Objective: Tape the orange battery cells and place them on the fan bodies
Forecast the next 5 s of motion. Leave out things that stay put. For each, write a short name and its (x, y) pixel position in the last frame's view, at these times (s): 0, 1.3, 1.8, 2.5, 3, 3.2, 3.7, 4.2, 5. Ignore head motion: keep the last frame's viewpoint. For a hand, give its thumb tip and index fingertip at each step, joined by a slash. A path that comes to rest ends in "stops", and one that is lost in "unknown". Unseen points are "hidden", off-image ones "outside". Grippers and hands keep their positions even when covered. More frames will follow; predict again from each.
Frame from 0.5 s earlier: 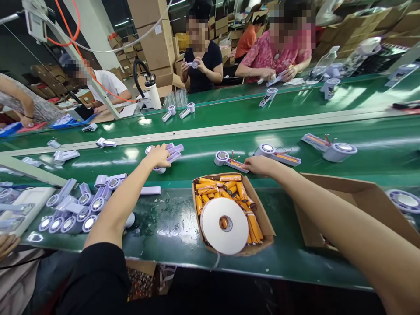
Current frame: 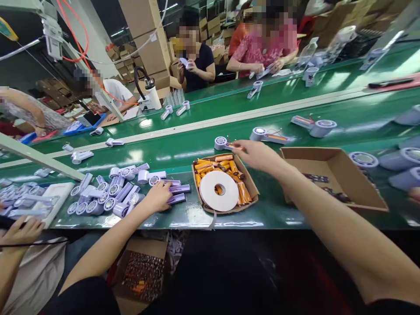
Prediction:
white tape roll: (219, 191) (144, 184) (188, 192) (196, 205) (203, 213) (202, 213) (221, 203) (220, 196) (220, 196)
lavender fan body: (171, 199) (156, 208) (156, 208) (156, 208) (156, 208) (156, 208) (156, 208) (168, 207) (185, 148)
orange battery cell: hidden hidden hidden (224, 192) (223, 201) (226, 195) (289, 185) (277, 223) (198, 141)
left hand: (167, 209)/(167, 202) (163, 201)/(156, 186) (180, 209)/(188, 199) (181, 215)/(198, 209) (193, 220)/(201, 216) (195, 220)/(206, 214) (212, 226)/(225, 211) (162, 212)/(168, 206) (185, 149)/(186, 150)
right hand: (234, 151)/(232, 148) (217, 188)/(209, 185) (215, 180)/(207, 174) (222, 190)/(219, 182) (222, 211)/(214, 199) (225, 196)/(225, 182) (301, 174)/(312, 165) (288, 232)/(302, 220) (198, 143)/(197, 138)

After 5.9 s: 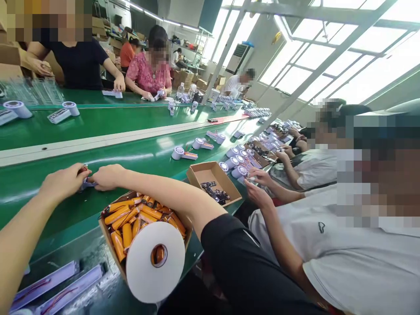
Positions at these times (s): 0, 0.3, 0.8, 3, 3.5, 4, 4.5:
white tape roll: (156, 260) (156, 260) (125, 300) outside (147, 275) stops
lavender fan body: (85, 181) (123, 181) stops
lavender fan body: (66, 296) (66, 296) (66, 296) (66, 296) (66, 296) outside (59, 200)
orange battery cell: hidden hidden hidden (187, 292) (220, 246) (173, 226) (107, 196)
left hand: (87, 168)/(84, 172) (124, 211)/(125, 193) outside outside (101, 309)/(103, 276) outside (49, 211)/(53, 207)

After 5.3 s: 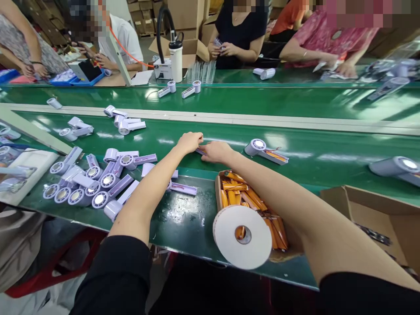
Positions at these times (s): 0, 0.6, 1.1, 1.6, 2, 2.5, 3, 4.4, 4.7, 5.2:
white tape roll: (242, 236) (242, 235) (228, 237) (222, 248) (230, 250) (253, 274) (251, 231) stops
lavender fan body: (199, 149) (231, 152) stops
lavender fan body: (180, 188) (180, 188) (180, 188) (180, 188) (180, 188) (180, 188) (176, 188) (208, 146) (208, 147) (215, 146)
orange battery cell: (202, 150) (225, 159) stops
orange battery cell: hidden hidden hidden (319, 273) (307, 260) outside outside (213, 143) (211, 146) (231, 150)
left hand: (200, 142)/(200, 144) (219, 246)/(241, 234) (220, 275)/(225, 244) (199, 250)/(220, 251) (211, 253)/(227, 253) (238, 288)/(258, 275) (167, 191)/(175, 187) (206, 137)/(205, 137) (207, 137)/(205, 140) (210, 136)/(208, 138)
right hand: (202, 157)/(201, 151) (228, 175)/(224, 168) (263, 173)/(266, 167) (288, 247)/(266, 209) (268, 258)/(250, 229) outside outside (212, 147)/(211, 141) (207, 152)/(207, 148) (223, 137)/(222, 140)

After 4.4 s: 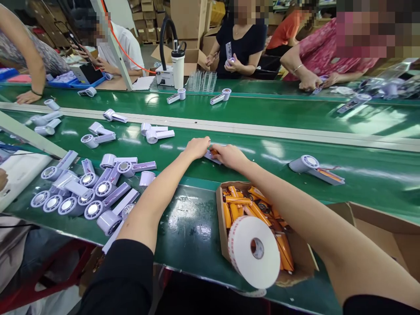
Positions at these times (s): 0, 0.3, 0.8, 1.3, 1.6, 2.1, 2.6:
white tape roll: (255, 250) (255, 250) (255, 250) (255, 250) (251, 246) (161, 217) (202, 258)
lavender fan body: (209, 154) (210, 156) (221, 156) (261, 183) stops
orange battery cell: (215, 152) (212, 155) (233, 160) stops
left hand: (206, 145)/(206, 145) (208, 145)/(206, 147) (211, 145)/(209, 146) (230, 160)/(229, 151) (232, 268)/(248, 254) (158, 237)/(165, 224) (174, 265)/(202, 265)
right hand: (213, 155)/(211, 149) (208, 160)/(208, 156) (225, 146)/(223, 148) (237, 155)/(239, 149) (319, 253)/(298, 236) (227, 235)/(217, 225) (260, 253)/(246, 237)

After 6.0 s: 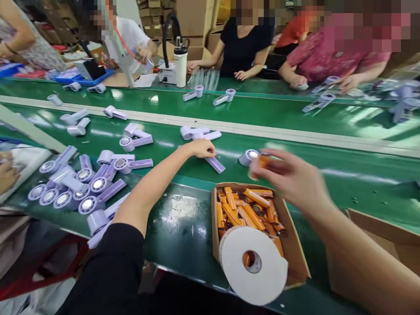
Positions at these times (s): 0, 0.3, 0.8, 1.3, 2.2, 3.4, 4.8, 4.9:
white tape roll: (253, 263) (253, 263) (253, 263) (244, 259) (213, 256) (243, 215) stops
lavender fan body: (211, 161) (214, 161) (222, 160) (251, 170) stops
lavender fan body: (193, 132) (193, 132) (193, 132) (193, 132) (193, 132) hidden (220, 160) (220, 160)
orange battery cell: (264, 162) (220, 157) (232, 164) (281, 211) (281, 211) (281, 211) hidden hidden
orange battery cell: hidden hidden hidden hidden (270, 268) outside (228, 155) (229, 156)
left hand: (212, 158)/(211, 159) (217, 151)/(215, 153) (229, 154)/(229, 151) outside/(244, 259) (192, 267)/(213, 268) unknown
right hand: (249, 168)/(254, 154) (217, 163)/(216, 155) (228, 171)/(227, 166) outside (269, 280)/(272, 262) outside/(401, 300) (226, 160)/(224, 154) (227, 161)/(224, 154)

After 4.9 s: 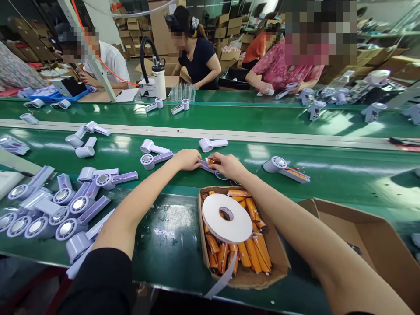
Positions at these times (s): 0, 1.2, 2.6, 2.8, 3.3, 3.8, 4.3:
lavender fan body: (204, 165) (220, 167) (239, 167) (239, 168) (245, 165) (252, 168) (249, 166)
orange battery cell: (211, 161) (224, 164) (236, 164) (239, 163) (245, 162) (249, 166) (241, 167)
left hand: (200, 165)/(199, 166) (206, 165)/(206, 167) (221, 169)/(222, 168) (223, 169)/(223, 168) (222, 166)/(224, 166) (228, 170)/(228, 169) (232, 153)/(235, 151)
right hand: (210, 166)/(207, 160) (222, 169)/(220, 164) (233, 168)/(229, 161) (237, 166)/(234, 159) (241, 168)/(238, 162) (245, 168)/(242, 161) (245, 171)/(238, 165)

